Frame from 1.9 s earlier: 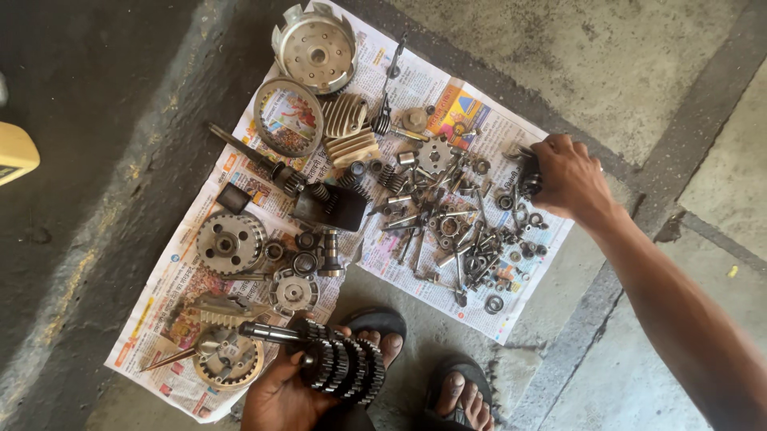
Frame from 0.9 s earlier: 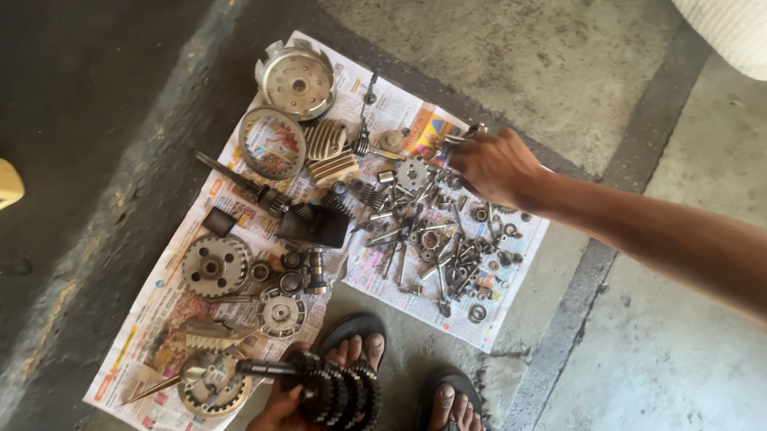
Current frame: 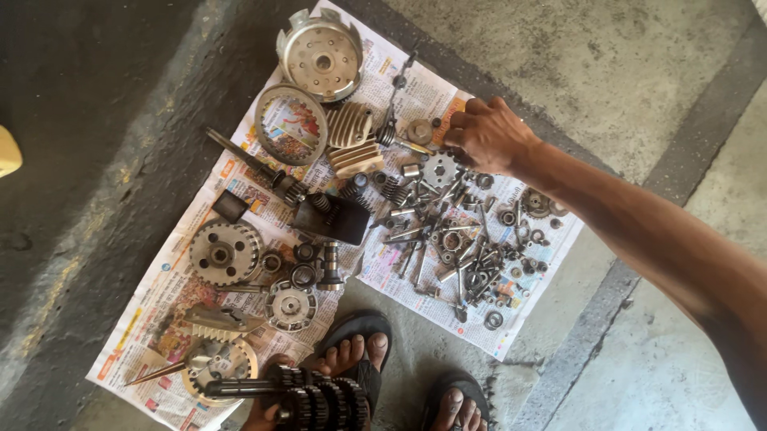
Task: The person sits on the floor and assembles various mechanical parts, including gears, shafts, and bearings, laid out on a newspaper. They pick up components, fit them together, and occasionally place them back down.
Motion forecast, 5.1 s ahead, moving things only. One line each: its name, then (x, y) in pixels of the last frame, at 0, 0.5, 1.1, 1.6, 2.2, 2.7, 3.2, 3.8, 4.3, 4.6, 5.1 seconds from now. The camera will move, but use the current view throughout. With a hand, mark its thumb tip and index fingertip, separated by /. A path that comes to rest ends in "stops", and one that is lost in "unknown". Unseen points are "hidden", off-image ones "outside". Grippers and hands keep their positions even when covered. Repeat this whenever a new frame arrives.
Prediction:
transmission gear cluster on shafts: (307, 399) (298, 392) (307, 388) (323, 372) (323, 370) (327, 371) (335, 371) (340, 371) (400, 336) (472, 316) (573, 266)
gear shift drum with forks: (463, 152) (481, 128) (519, 131) stops
thin metal washer ring: hidden hidden (473, 182) (482, 244) (486, 264) (471, 266) (442, 268) (461, 269) (486, 279) (533, 312) (527, 303)
left hand: (278, 401)/(292, 353) (273, 397)/(283, 350) (286, 388)/(297, 340) (318, 371)/(333, 326) (316, 375)/(330, 330) (308, 372)/(322, 329) (304, 373)/(315, 330) (317, 380)/(329, 328) (362, 335)/(368, 293) (419, 307)/(419, 274) (487, 258)/(475, 234)
right hand: (457, 162)/(449, 144) (459, 135)/(467, 133) (474, 180)/(463, 191) (490, 235)/(466, 231) (510, 267)/(449, 225) (467, 279)/(463, 256) (464, 258)/(436, 267) (474, 256)/(433, 275) (504, 266)/(471, 277) (554, 314)/(518, 294) (545, 309)/(529, 294)

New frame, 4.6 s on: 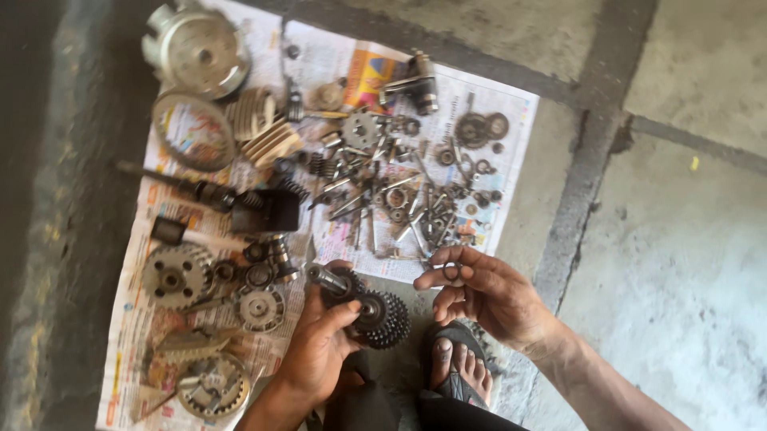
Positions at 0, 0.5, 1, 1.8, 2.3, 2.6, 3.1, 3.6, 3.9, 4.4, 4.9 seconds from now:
transmission gear cluster on shafts: (366, 311) (398, 254) (404, 212) (281, 267) (77, 361) (123, 348) (121, 342) (115, 344) (124, 331) stops
long splined shaft with gear: (192, 187) (192, 187) (192, 187) (192, 187) (192, 187) (192, 187) (192, 187) (192, 187) (192, 187) (192, 187) (176, 178)
thin metal washer ring: (452, 272) (458, 259) (440, 192) (432, 216) (426, 233) (419, 241) (414, 241) (432, 237) (444, 237) (463, 238) (461, 241)
left hand: (351, 306)/(347, 271) (401, 233)/(390, 211) (398, 171)/(388, 169) (268, 241)/(259, 222) (75, 343)/(48, 326) (126, 333)/(85, 318) (130, 320)/(92, 319) (105, 268)/(67, 252) (141, 242)/(113, 228) (170, 211)/(125, 187) (200, 168)/(175, 183)
right hand: (469, 268)/(437, 259) (474, 259)/(459, 250) (450, 197)/(444, 186) (436, 207)/(418, 200) (435, 235)/(416, 226) (426, 244)/(411, 237) (419, 243)/(402, 234) (442, 241)/(420, 229) (453, 242)/(433, 228) (472, 243)/(453, 234) (468, 248)/(451, 240)

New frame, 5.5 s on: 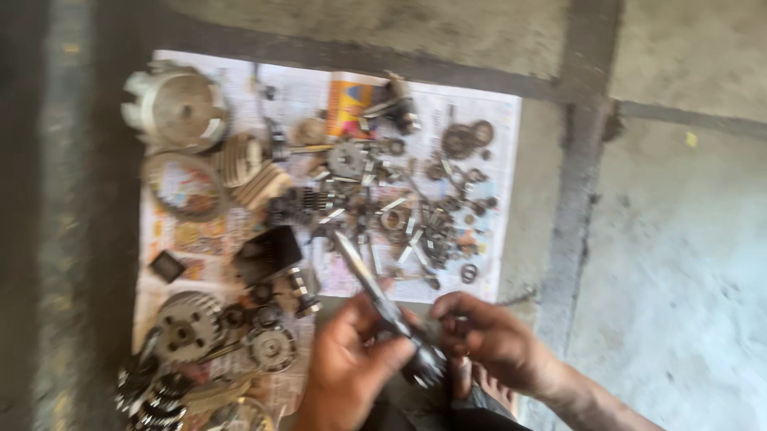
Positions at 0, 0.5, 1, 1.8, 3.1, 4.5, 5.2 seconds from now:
long splined shaft with gear: (393, 317) (472, 372) (465, 382) (442, 375) (465, 343) (502, 407) (495, 393)
left hand: (407, 342)/(396, 293) (505, 394)/(504, 342) (500, 401)/(491, 371) (450, 360)/(436, 326) (483, 347)/(481, 351) (514, 424)/outside (510, 409)/outside
right hand: (462, 351)/(430, 319) (476, 402)/(480, 360) (484, 407)/(480, 358) (478, 425)/(489, 392) (484, 410)/(486, 373) (571, 379)/(559, 350) (537, 397)/(522, 346)

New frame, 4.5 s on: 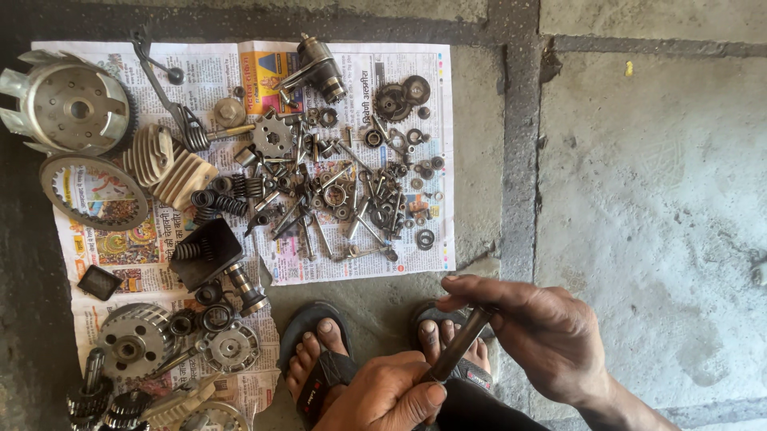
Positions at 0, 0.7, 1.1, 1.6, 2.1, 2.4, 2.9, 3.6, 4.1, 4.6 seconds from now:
long splined shaft with gear: (446, 363) (436, 350) (445, 360) (457, 334) (459, 337) (460, 308) (462, 296) (473, 307) (476, 317) (480, 332)
left hand: (439, 384)/(421, 407) (431, 371)/(420, 404) (447, 384)/(443, 376) (459, 369)/(440, 298) (445, 350)/(433, 310) (435, 368)/(412, 314) (444, 367)/(451, 352) (448, 375)/(437, 343) (446, 381)/(430, 339) (448, 390)/(434, 349)
right hand: (487, 327)/(469, 302) (459, 352)/(443, 303) (466, 363)/(449, 340) (468, 355)/(471, 334) (488, 355)/(485, 331) (523, 296)/(506, 276) (475, 313)/(450, 299) (461, 332)/(458, 314) (478, 350)/(460, 323) (484, 358)/(466, 336)

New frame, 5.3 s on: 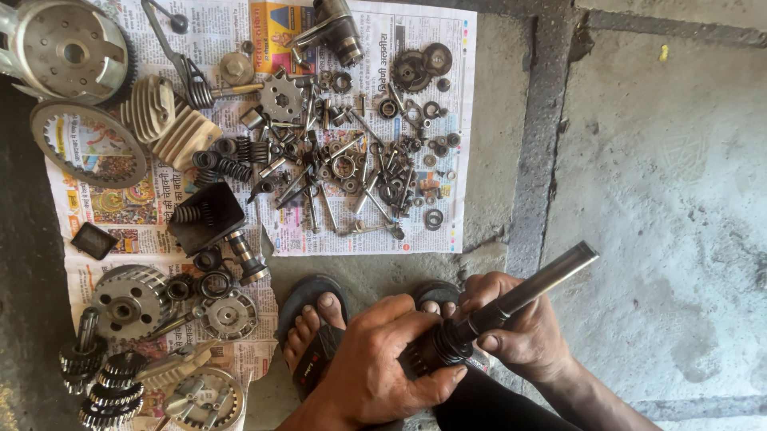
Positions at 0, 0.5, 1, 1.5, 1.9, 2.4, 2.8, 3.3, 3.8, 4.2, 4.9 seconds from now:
long splined shaft with gear: (489, 316) (488, 315) (475, 293) (451, 235) (410, 284) (413, 284) (431, 264) (426, 267) (413, 260) (420, 258) (419, 265)
thin metal washer ring: hidden hidden hidden hidden (368, 201) (376, 205) (427, 256) (430, 283) hidden hidden hidden
left hand: (457, 374)/(436, 336) (456, 373)/(438, 335) (451, 355)/(439, 328) (435, 284)/(426, 250) (363, 222)/(373, 176) (377, 213)/(382, 179) (416, 279)/(428, 256) (425, 292)/(429, 275) (419, 266)/(423, 268) (418, 273)/(433, 262) (416, 297)/(433, 271)
right hand: (485, 346)/(476, 318) (499, 337)/(480, 306) (582, 256)/(556, 239) (449, 250)/(440, 255) (420, 325)/(428, 336) (420, 330)/(430, 326) (434, 314)/(452, 305) (428, 319)/(445, 298) (417, 339)/(415, 310) (426, 336)/(430, 310) (435, 346)/(434, 309)

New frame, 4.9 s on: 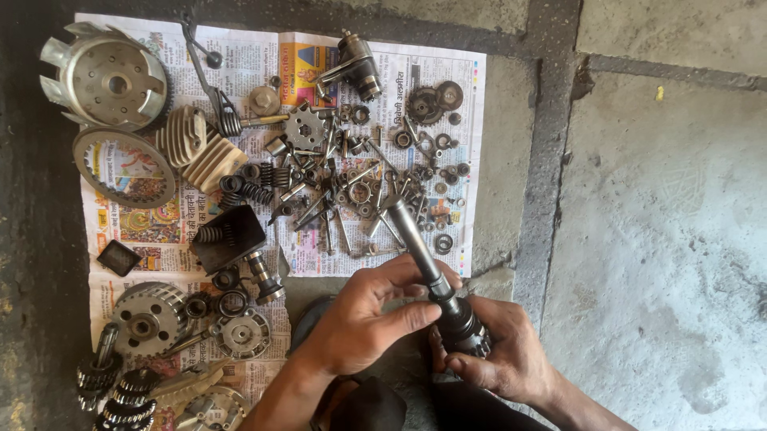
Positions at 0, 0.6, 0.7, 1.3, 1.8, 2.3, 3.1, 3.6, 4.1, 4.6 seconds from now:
long splined shaft with gear: (437, 285) (440, 285) (439, 286) (435, 284) (434, 299) (423, 293) (422, 305) (401, 333) (376, 323) (398, 312)
left hand: (437, 314)/(452, 291) (446, 312)/(456, 287) (440, 316)/(453, 284) (442, 309)/(456, 294) (440, 325)/(455, 299) (439, 323)/(447, 286) (434, 329)/(441, 301) (416, 357)/(419, 330) (399, 359)/(387, 312) (411, 334)/(415, 305)
right hand: (452, 363)/(449, 329) (454, 365)/(451, 333) (453, 364)/(452, 331) (446, 354)/(459, 317) (445, 359)/(457, 311) (441, 354)/(455, 303) (440, 362)/(453, 311) (429, 387)/(430, 334) (411, 378)/(418, 327) (431, 380)/(420, 340)

